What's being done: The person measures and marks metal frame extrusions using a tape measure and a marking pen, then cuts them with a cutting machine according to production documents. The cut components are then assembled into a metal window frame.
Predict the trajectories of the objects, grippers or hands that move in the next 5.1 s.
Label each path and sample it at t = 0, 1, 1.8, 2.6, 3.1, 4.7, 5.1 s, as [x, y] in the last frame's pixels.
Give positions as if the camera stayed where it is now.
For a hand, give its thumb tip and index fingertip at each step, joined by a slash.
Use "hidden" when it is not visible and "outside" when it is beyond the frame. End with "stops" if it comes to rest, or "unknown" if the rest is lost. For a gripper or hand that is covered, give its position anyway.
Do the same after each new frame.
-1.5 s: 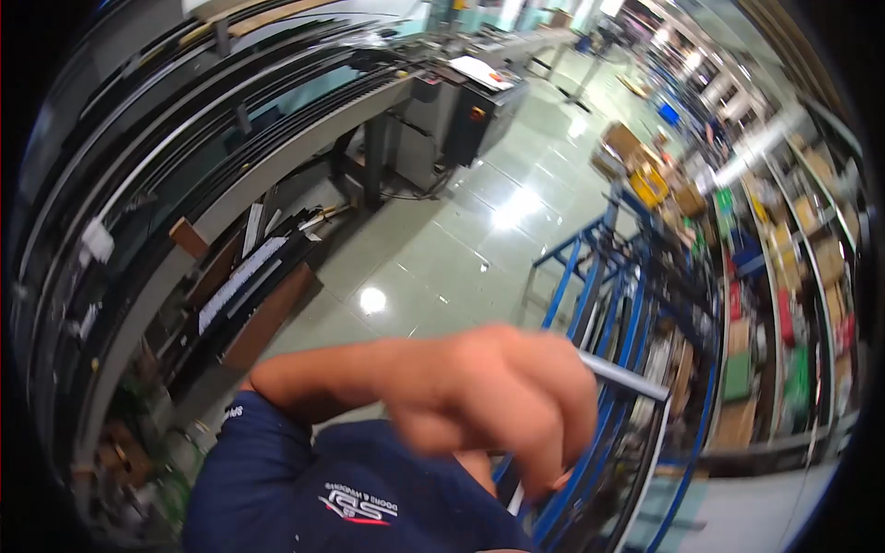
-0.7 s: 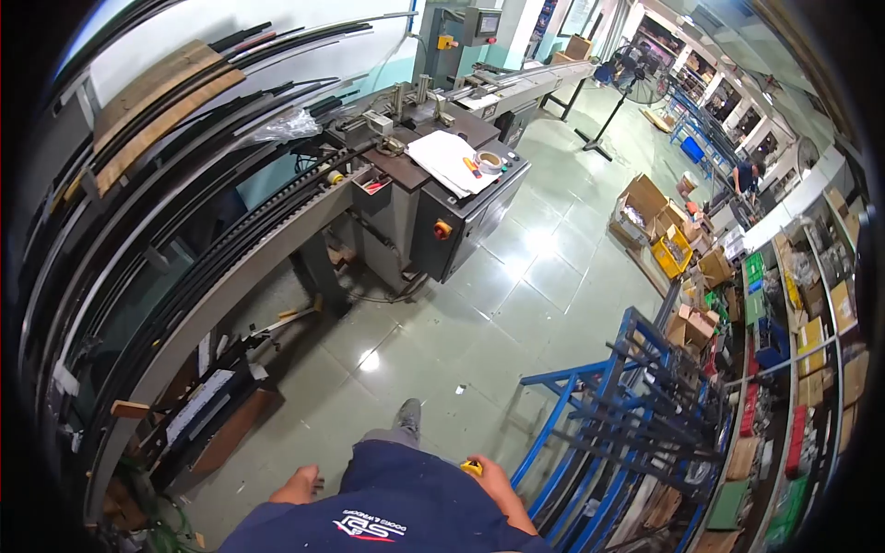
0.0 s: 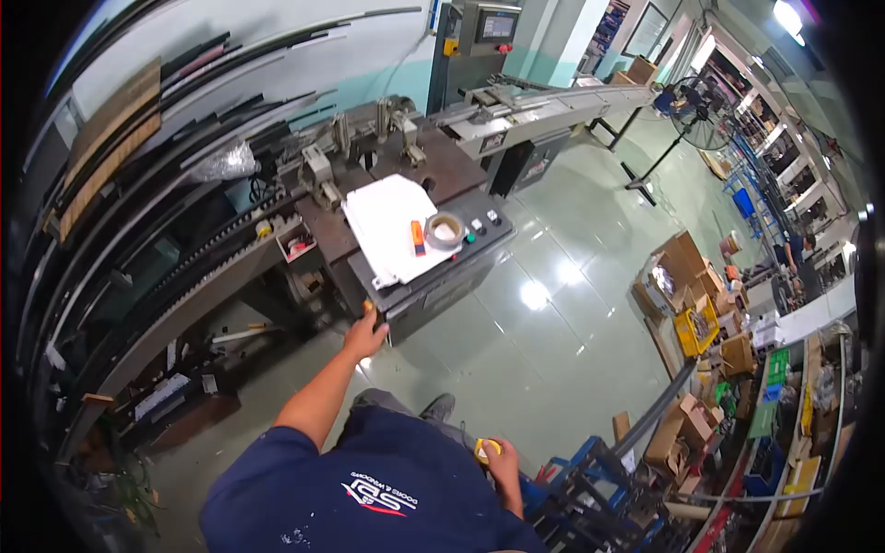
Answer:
yellow tape measure: [487, 449] [458, 214] stops
left hand: [384, 323]/[373, 305] [371, 304]/[365, 306] [489, 291]/[475, 298] [482, 286]/[472, 296] [480, 285]/[474, 294] [478, 294]/[480, 300] [417, 329]/[414, 345]
right hand: [485, 441]/[488, 439] [474, 190]/[479, 194] [504, 42]/[503, 28] [504, 43]/[500, 29] [505, 45]/[499, 33] [542, 223]/[542, 227] [538, 211]/[539, 216]

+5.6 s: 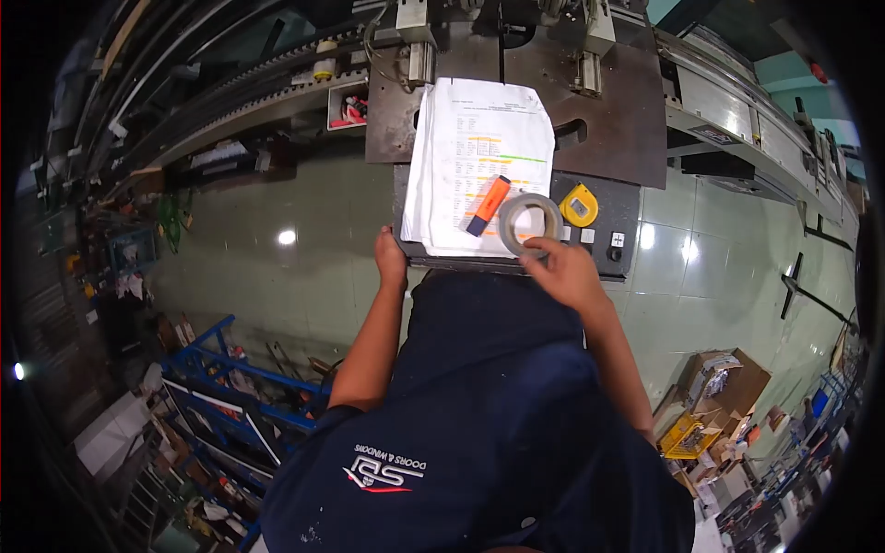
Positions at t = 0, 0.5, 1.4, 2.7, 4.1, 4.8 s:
gray tape roll: [530, 224] [612, 216] [548, 244] stops
orange highlighter: [488, 205] [488, 205] [475, 155] [472, 154] [478, 201] [478, 201]
long dark metal extrusion: hidden hidden [250, 92] [250, 92] [220, 68] [219, 57]
left hand: [383, 228]/[399, 226] [386, 179]/[382, 176] [463, 171]/[458, 154] [461, 164]/[458, 150] [289, 50]/[286, 47] [291, 67]/[286, 48]
right hand: [536, 256]/[540, 240] [585, 245]/[597, 232] [553, 281]/[554, 259] [572, 274]/[612, 243] [594, 265]/[613, 260] [588, 262]/[606, 261]

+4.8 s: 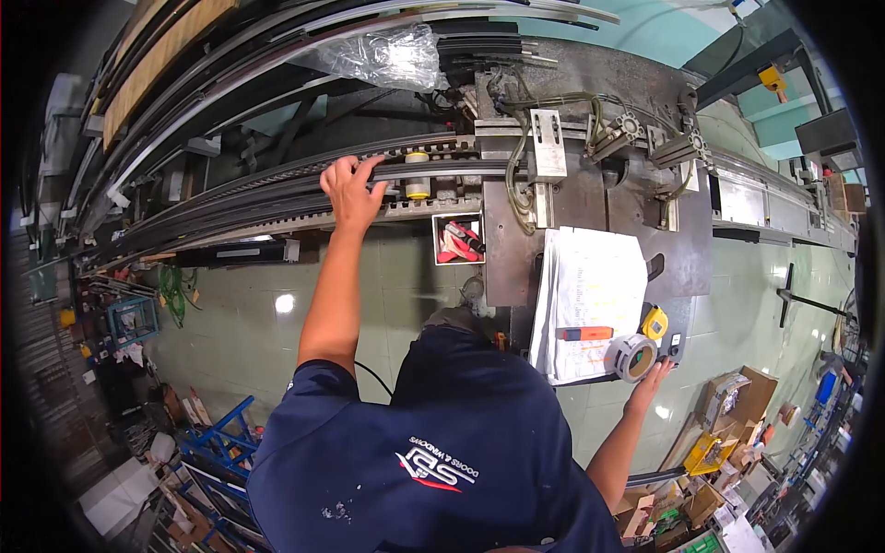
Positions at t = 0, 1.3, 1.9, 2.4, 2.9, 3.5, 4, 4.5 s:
long dark metal extrusion: [325, 180] [333, 188] [434, 162] [405, 163] [404, 162] [489, 169] [489, 154] [509, 158]
left hand: [383, 183]/[380, 160] [410, 179]/[402, 168] [400, 157]/[396, 150] [395, 160]/[382, 150] [408, 172]/[369, 146] [497, 188]/[481, 153] [407, 170]/[338, 162] [412, 163]/[399, 150]

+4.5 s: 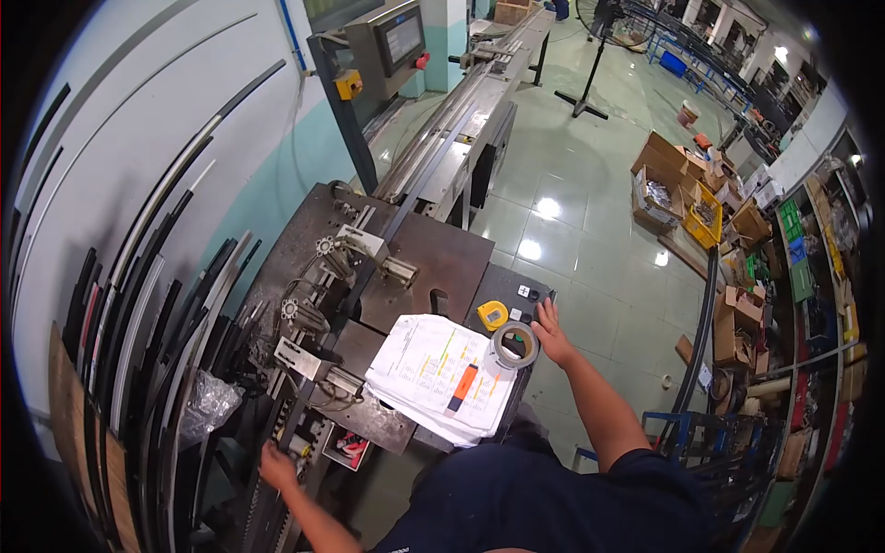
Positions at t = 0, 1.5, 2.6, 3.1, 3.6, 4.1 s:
long dark metal extrusion: [312, 376] [312, 380] [289, 389] [301, 435] stops
left hand: [278, 442]/[269, 442] [290, 425]/[278, 428] [291, 409]/[280, 423] [435, 454]/[439, 465] [472, 448]/[463, 460] [469, 449]/[467, 465]
right hand: [532, 324]/[538, 303] [535, 319]/[547, 295] [528, 314]/[530, 293] [533, 293]/[543, 290] stops

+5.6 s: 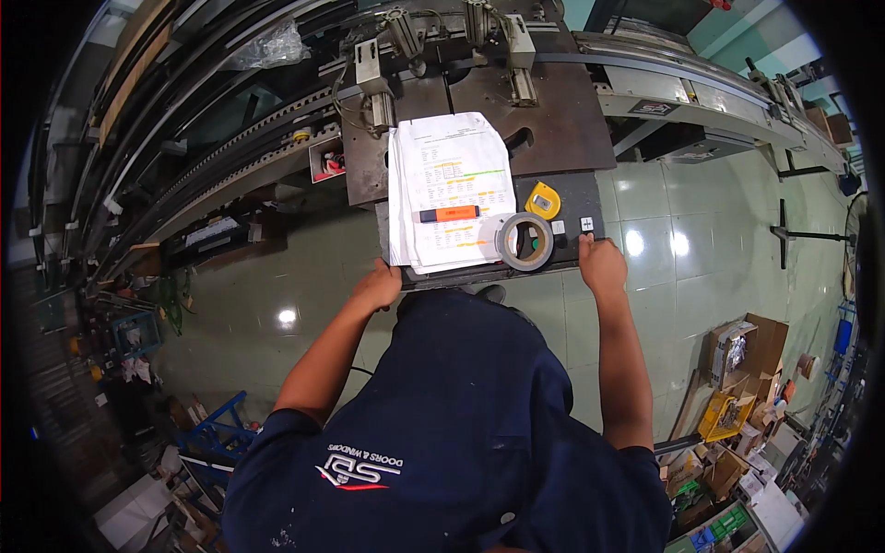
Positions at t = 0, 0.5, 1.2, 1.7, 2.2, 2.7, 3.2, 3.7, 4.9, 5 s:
orange highlighter: [449, 213] [449, 213] [449, 213] [475, 230] [526, 205] [529, 197] [525, 207] [525, 205] hidden hidden
left hand: [393, 264]/[382, 269] [391, 265]/[380, 269] [389, 244]/[379, 246] [451, 238]/[448, 223] [470, 224]/[467, 190] [469, 223]/[470, 189] [471, 224]/[472, 188] [470, 224]/[472, 189] [439, 260]/[453, 246] [438, 259]/[452, 246]
right hand: [586, 237]/[591, 251] [586, 234]/[593, 256] [577, 229]/[584, 238] [453, 232]/[455, 230] [513, 198]/[520, 192] [509, 192]/[517, 189] [508, 196]/[518, 204] [508, 195]/[518, 203] [424, 280]/[429, 265] [425, 280]/[430, 265]

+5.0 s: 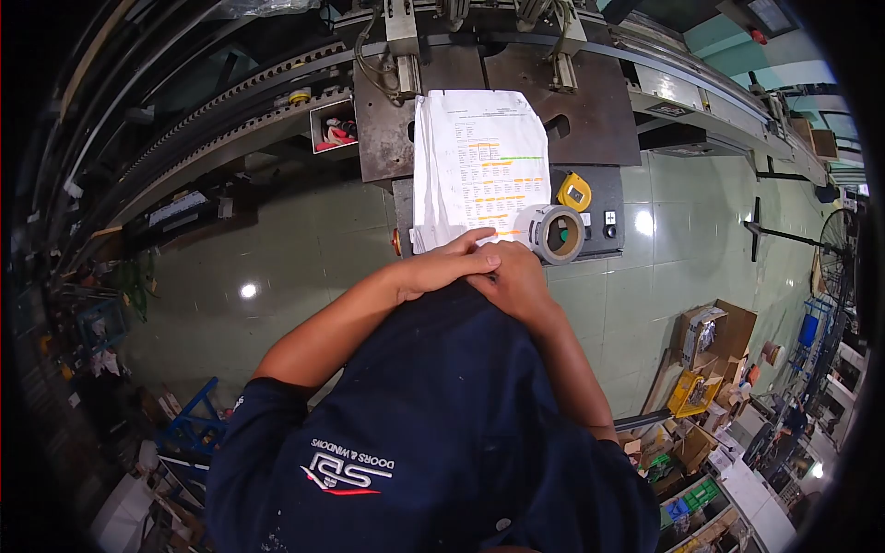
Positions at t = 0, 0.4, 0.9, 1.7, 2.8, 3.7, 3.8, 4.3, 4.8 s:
long dark metal extrusion: [277, 83] [277, 83] [277, 83] [277, 83] [201, 83] [167, 111] [151, 108] stops
black marker pen: hidden hidden hidden [513, 215] [362, 163] [308, 64] [325, 55] [329, 53] [335, 53]
left hand: [495, 256]/[495, 237] [486, 271]/[488, 240] [353, 138]/[354, 117] [484, 225]/[485, 247] [242, 93]/[231, 92] [195, 125]/[184, 132] [191, 128]/[180, 135] stops
right hand: [470, 276]/[476, 259] [475, 280]/[476, 259] [529, 224]/[525, 192] [495, 232]/[489, 225] [362, 155]/[355, 162] [294, 64]/[303, 64] [305, 60]/[313, 62] [311, 58]/[316, 61] [315, 59]/[320, 62]

